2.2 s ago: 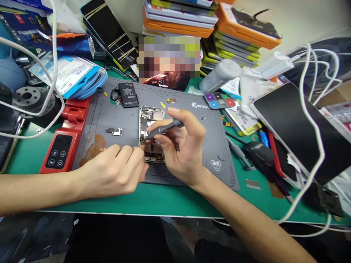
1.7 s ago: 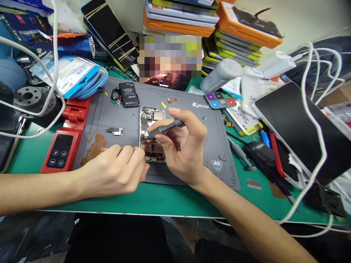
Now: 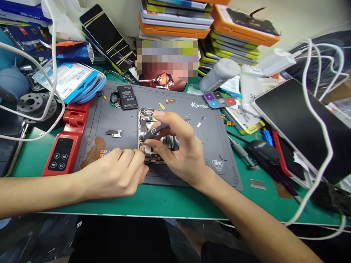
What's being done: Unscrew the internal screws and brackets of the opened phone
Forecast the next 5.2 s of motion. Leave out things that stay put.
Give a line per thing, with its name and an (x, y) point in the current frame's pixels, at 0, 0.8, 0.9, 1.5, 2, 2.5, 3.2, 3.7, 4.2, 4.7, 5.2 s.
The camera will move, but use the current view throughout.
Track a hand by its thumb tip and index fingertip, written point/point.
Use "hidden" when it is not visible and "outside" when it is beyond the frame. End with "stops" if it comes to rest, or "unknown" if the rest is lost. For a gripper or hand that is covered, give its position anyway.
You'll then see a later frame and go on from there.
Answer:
dark gray precision screwdriver: (156, 131) (156, 130) (155, 131) (159, 131) (160, 131) (161, 131) (172, 129) (165, 130) (160, 133) (167, 129) (175, 128)
left hand: (145, 168)/(136, 157) (145, 169)/(133, 161) (144, 168)/(133, 160) (134, 139)/(129, 131) (121, 128)/(125, 125) (120, 124)/(123, 120) (140, 145)/(137, 145) (138, 138)/(131, 144) (141, 141)/(135, 144) (138, 143)/(138, 143) (139, 144)/(138, 144)
right hand: (148, 143)/(156, 116) (160, 142)/(159, 115) (157, 142)/(160, 115) (150, 147)/(169, 114) (162, 142)/(170, 113) (158, 144)/(172, 112) (164, 142)/(192, 108) (161, 141)/(176, 112) (164, 143)/(165, 116) (159, 141)/(181, 108) (165, 138)/(188, 106)

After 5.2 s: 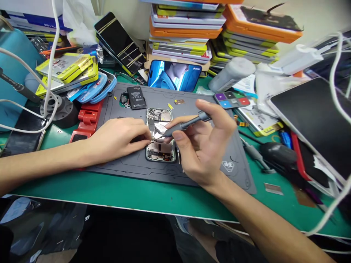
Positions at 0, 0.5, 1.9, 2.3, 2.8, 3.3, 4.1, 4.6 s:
dark gray precision screwdriver: (183, 125) (176, 127) (189, 124) (189, 126) (187, 126) (189, 126) (175, 139) (170, 139)
left hand: (147, 141)/(146, 141) (147, 141)/(147, 140) (126, 123)/(122, 124) (123, 129)/(117, 131) (123, 129)/(121, 132) (121, 126)/(123, 129) (148, 146)/(143, 145) (145, 141)/(141, 143)
right hand: (174, 135)/(197, 104) (168, 137)/(183, 109) (178, 135)/(202, 103) (177, 137)/(202, 104) (176, 137)/(204, 104) (176, 137)/(206, 105) (165, 150)/(189, 124) (164, 150)/(178, 126)

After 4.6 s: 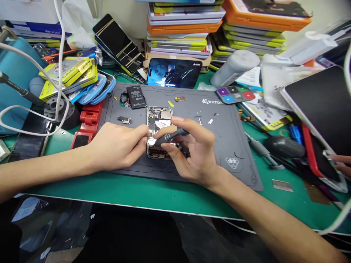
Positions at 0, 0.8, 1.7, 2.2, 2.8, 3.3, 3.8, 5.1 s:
dark gray precision screwdriver: (169, 137) (167, 134) (181, 131) (170, 136) (171, 135) (173, 137) (183, 136) (185, 138)
left hand: (145, 140)/(142, 142) (146, 144)/(142, 142) (149, 145)/(145, 145) (148, 146)/(142, 148) (150, 147)/(147, 146) (150, 149)/(149, 147) (149, 150)/(146, 150) (119, 136)/(112, 139)
right hand: (164, 148)/(175, 123) (170, 145)/(172, 117) (173, 141)/(193, 111) (162, 148)/(174, 122) (165, 149)/(176, 120) (166, 147)/(183, 119) (173, 146)/(202, 121) (174, 146)/(202, 124)

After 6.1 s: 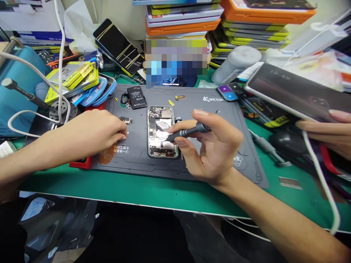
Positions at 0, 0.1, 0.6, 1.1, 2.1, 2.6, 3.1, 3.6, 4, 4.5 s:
dark gray precision screwdriver: (185, 133) (186, 132) (170, 128) (165, 130) (166, 129) (180, 125) (198, 115) (220, 113) (169, 144) (203, 111)
left hand: (122, 137)/(118, 140) (122, 136)/(118, 140) (124, 133)/(120, 138) (131, 132)/(127, 134) (147, 138)/(147, 136) (147, 134)/(145, 134) (140, 124)/(141, 125) (148, 134)/(147, 132) (149, 139)/(150, 138) (146, 142)/(152, 142)
right hand: (175, 142)/(204, 119) (176, 141)/(207, 119) (165, 136)/(175, 115) (162, 139)/(163, 120) (163, 140)/(168, 112) (172, 133)/(192, 107) (189, 123)/(214, 95) (210, 118)/(203, 103) (170, 143)/(158, 141) (196, 116)/(192, 98)

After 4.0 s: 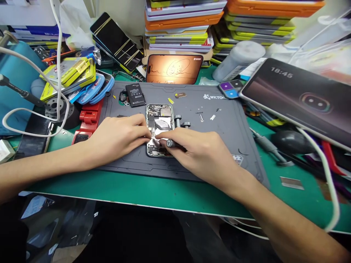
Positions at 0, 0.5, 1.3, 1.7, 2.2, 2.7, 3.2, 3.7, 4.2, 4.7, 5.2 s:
dark gray precision screwdriver: (167, 143) (202, 108) (196, 124) (195, 130) (193, 141) hidden hidden hidden hidden hidden hidden
gray precision screwdriver with silver cap: (178, 123) (178, 123) (178, 123) (178, 137) (193, 115) (174, 132) (165, 136) (160, 140) (161, 139) (169, 134) (186, 124)
left hand: (147, 138)/(148, 137) (144, 140)/(150, 140) (145, 145)/(150, 145) (146, 146)/(149, 144) (144, 139)/(145, 137) (144, 139)/(143, 139) (144, 140)/(143, 139) (144, 139)/(142, 138) (144, 140)/(142, 139) (148, 139)/(145, 137) (150, 143)/(144, 141)
right hand: (168, 141)/(156, 139) (195, 114)/(192, 95) (179, 120)/(182, 121) (169, 126)/(176, 126) (202, 110)/(202, 107) (175, 138)/(185, 115) (162, 146)/(166, 124) (162, 150)/(155, 130) (169, 148)/(160, 126) (164, 147)/(170, 118) (182, 133)/(200, 103)

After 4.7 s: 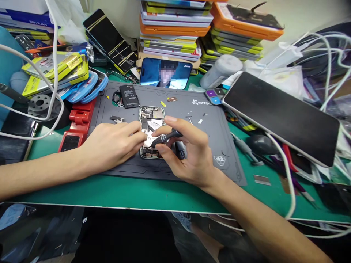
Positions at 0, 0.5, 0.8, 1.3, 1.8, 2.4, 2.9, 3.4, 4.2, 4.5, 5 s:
gray precision screwdriver with silver cap: (166, 138) (183, 128) (179, 136) (156, 145) (160, 141) (163, 143) (165, 140) stops
right hand: (158, 150)/(167, 122) (177, 136)/(197, 109) (164, 139)/(162, 129) (153, 144)/(147, 142) (153, 142)/(147, 143) (155, 144)/(147, 145) (156, 142)/(148, 143) (158, 142)/(149, 143) (156, 142)/(150, 146) (156, 143)/(152, 150) (159, 144)/(148, 142)

